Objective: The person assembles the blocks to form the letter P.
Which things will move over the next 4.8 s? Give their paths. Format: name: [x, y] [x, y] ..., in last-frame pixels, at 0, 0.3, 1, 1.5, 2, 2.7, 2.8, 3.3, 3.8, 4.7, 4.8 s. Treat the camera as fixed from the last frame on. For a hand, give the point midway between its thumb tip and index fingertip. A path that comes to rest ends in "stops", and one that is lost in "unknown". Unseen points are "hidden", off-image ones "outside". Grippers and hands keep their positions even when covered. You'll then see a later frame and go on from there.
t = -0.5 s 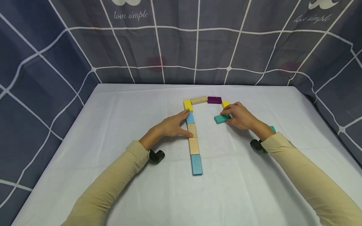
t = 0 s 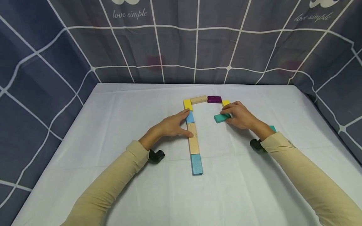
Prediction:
teal rectangular block: [272, 128] [272, 128] [272, 128] [268, 129] [267, 129] [222, 121] [216, 120] [206, 117] stops
right hand: [224, 117] [223, 116] [249, 120] [269, 128] [265, 129] [220, 122] [214, 121] [205, 118] [207, 117] [216, 117] [223, 119]

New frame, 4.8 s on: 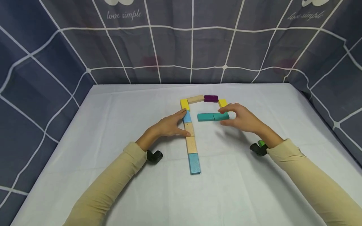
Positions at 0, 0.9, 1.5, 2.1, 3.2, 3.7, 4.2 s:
small green block: [262, 143] [264, 144] [243, 136] [227, 125] [193, 115] stops
right hand: [219, 118] [264, 145] [242, 138] [226, 127] [192, 116] stops

